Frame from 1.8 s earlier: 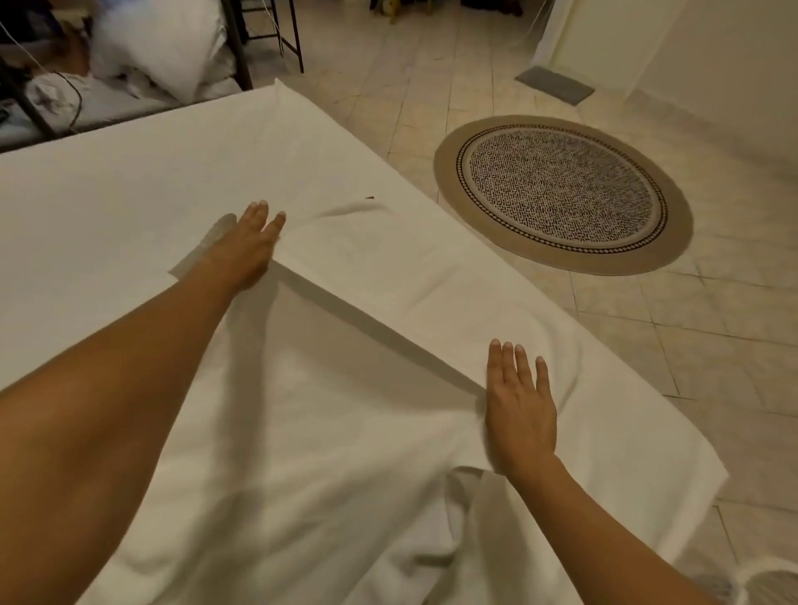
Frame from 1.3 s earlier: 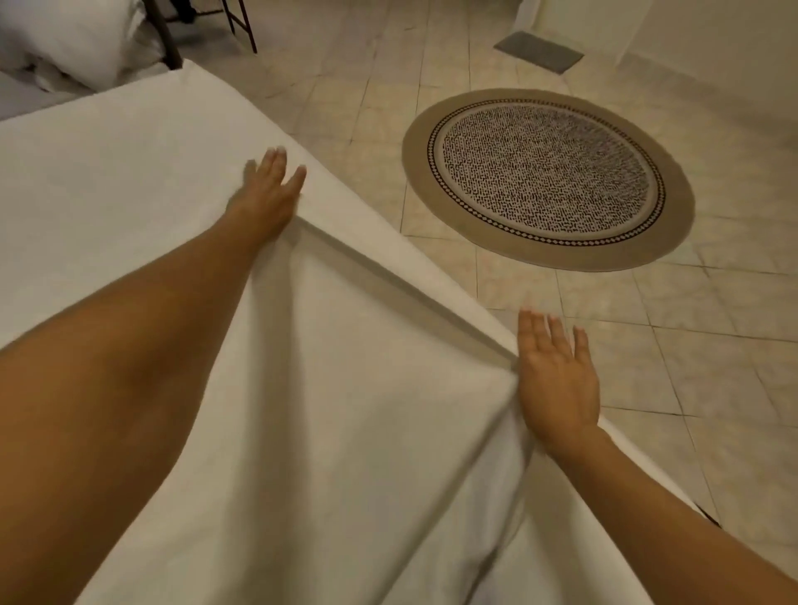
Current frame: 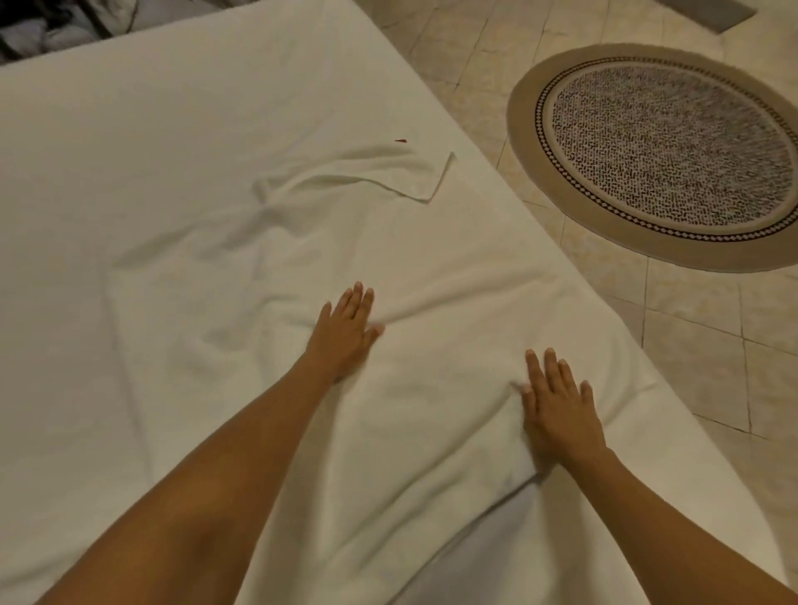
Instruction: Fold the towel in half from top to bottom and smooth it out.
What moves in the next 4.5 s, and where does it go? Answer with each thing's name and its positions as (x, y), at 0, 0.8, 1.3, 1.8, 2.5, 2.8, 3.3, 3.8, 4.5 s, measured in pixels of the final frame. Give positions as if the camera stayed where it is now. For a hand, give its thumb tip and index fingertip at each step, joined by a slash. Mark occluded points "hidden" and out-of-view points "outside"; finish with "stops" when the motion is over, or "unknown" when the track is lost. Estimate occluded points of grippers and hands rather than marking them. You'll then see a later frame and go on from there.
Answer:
white towel: (368, 331) (368, 331) (368, 331) (368, 331) (367, 369) (375, 352) (375, 314) (304, 231) outside
left hand: (378, 324)/(368, 289) (270, 478)/(258, 430) (148, 456)/(160, 411) (131, 368)/(154, 330) (134, 338)/(158, 305) (109, 342)/(139, 322) outside/(35, 303) outside unknown
right hand: (525, 384)/(534, 350) (438, 476)/(442, 421) (235, 557)/(265, 499) (181, 575)/(239, 520) (223, 561)/(242, 500) (258, 558)/(264, 491) (346, 453)/(337, 381) outside/(224, 5) unknown

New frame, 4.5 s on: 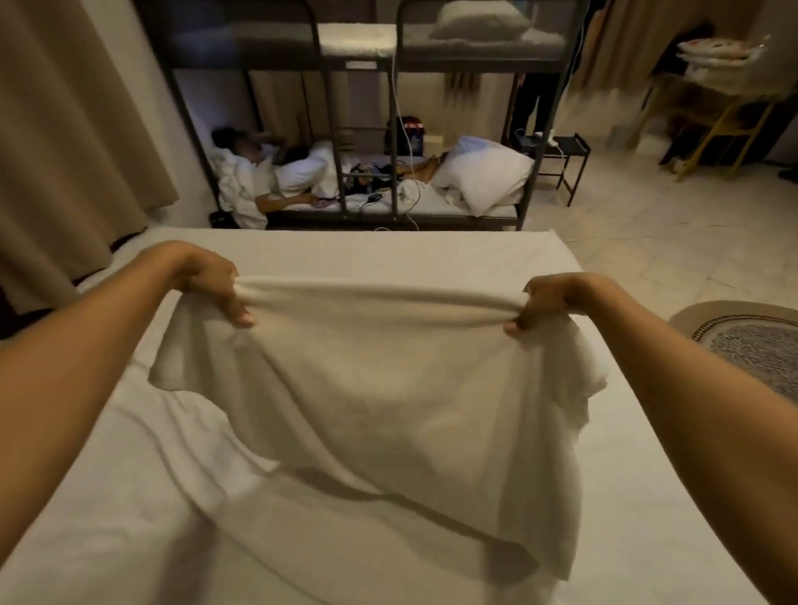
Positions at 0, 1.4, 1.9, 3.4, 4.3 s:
white towel: (393, 393) (360, 402) (362, 410) (377, 476) (380, 412)
left hand: (247, 333)/(231, 320) (237, 511)/(252, 471) (252, 518)/(260, 480) outside/(240, 575) (261, 371)/(267, 349)
right hand: (509, 333)/(524, 318) (467, 460)/(438, 442) (466, 489)/(459, 455) (535, 585)/(512, 544) (475, 355)/(468, 341)

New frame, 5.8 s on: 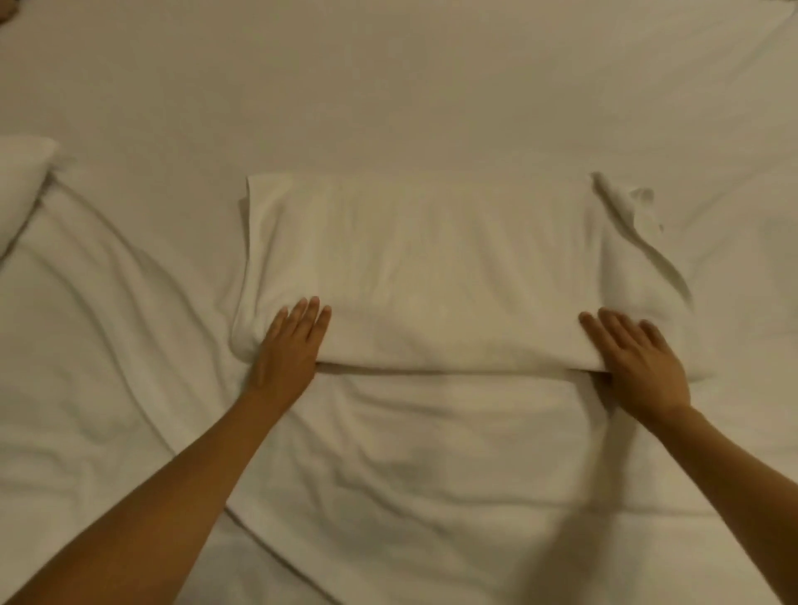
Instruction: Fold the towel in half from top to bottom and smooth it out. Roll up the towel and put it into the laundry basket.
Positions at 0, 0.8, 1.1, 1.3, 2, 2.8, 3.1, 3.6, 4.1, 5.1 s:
white towel: (455, 274) (480, 495) (482, 496) (482, 496) (482, 496) (601, 521) (589, 529) (559, 542) (378, 512) (274, 500)
left hand: (310, 352)/(315, 323) outside/(288, 535) outside/(320, 527) (412, 566)/(386, 464) (673, 412)/(695, 366) (636, 421)/(731, 390) (639, 418)/(700, 400) (646, 394)/(653, 398) (472, 379)/(512, 377) (214, 363)/(245, 330)
right hand: (599, 375)/(594, 323) outside/(676, 547) outside/(658, 554) outside/(690, 545) (723, 531)/(776, 521) (707, 546)/(765, 539) (691, 535)/(721, 537) (675, 572)/(699, 534) (513, 584)/(560, 529) (211, 556)/(260, 505)

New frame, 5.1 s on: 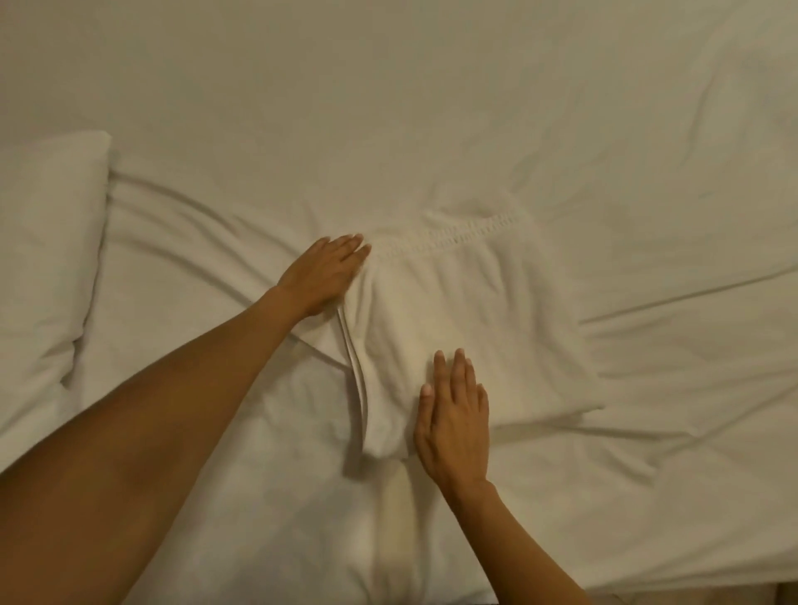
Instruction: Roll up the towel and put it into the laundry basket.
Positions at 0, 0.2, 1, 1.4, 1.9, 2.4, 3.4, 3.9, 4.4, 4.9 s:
white towel: (461, 331) (460, 327) (460, 327) (469, 330) (546, 302) (548, 294) (510, 325) (510, 325) (510, 339) (497, 361)
left hand: (352, 269)/(367, 238) (396, 301)/(392, 258) (484, 281)/(505, 229) (497, 285)/(542, 257) (554, 203)/(557, 187) (466, 246)/(491, 232) (482, 309)/(482, 264) (506, 287)/(508, 236) (473, 310)/(499, 262) (436, 336)/(463, 307)
right hand: (426, 384)/(441, 349) (401, 403)/(422, 362) (550, 353)/(594, 331) (538, 357)/(584, 337) (652, 291)/(660, 269) (606, 375)/(610, 332) (524, 361)/(564, 331) (562, 330)/(587, 298) (537, 360)/(568, 329) (551, 408)/(547, 355)

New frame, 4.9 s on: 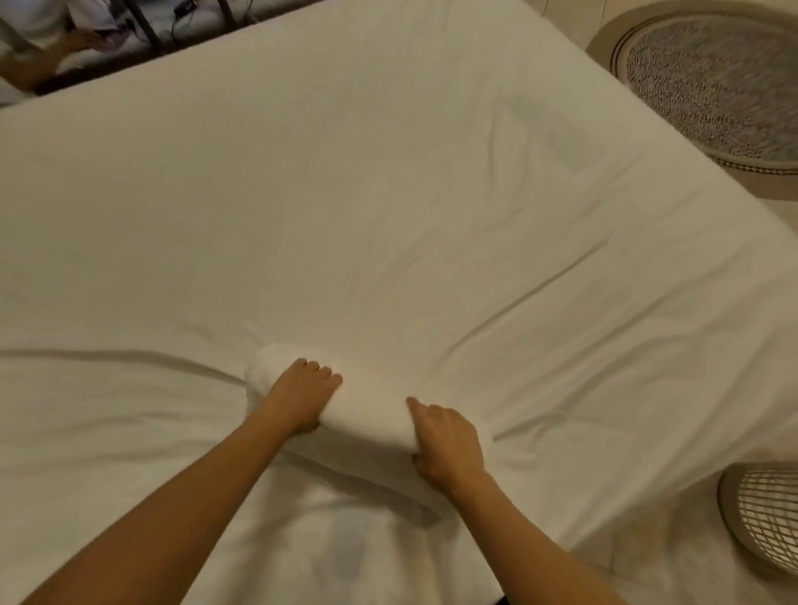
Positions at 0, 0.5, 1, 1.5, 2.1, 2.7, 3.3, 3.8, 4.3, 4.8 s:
white towel: (370, 418) (499, 386) outside outside outside outside outside outside outside outside
left hand: (322, 411)/(341, 376) (397, 411)/(415, 362) outside outside outside outside outside outside unknown
right hand: (426, 442)/(412, 397) (584, 435)/(563, 371) outside outside outside outside outside outside outside outside

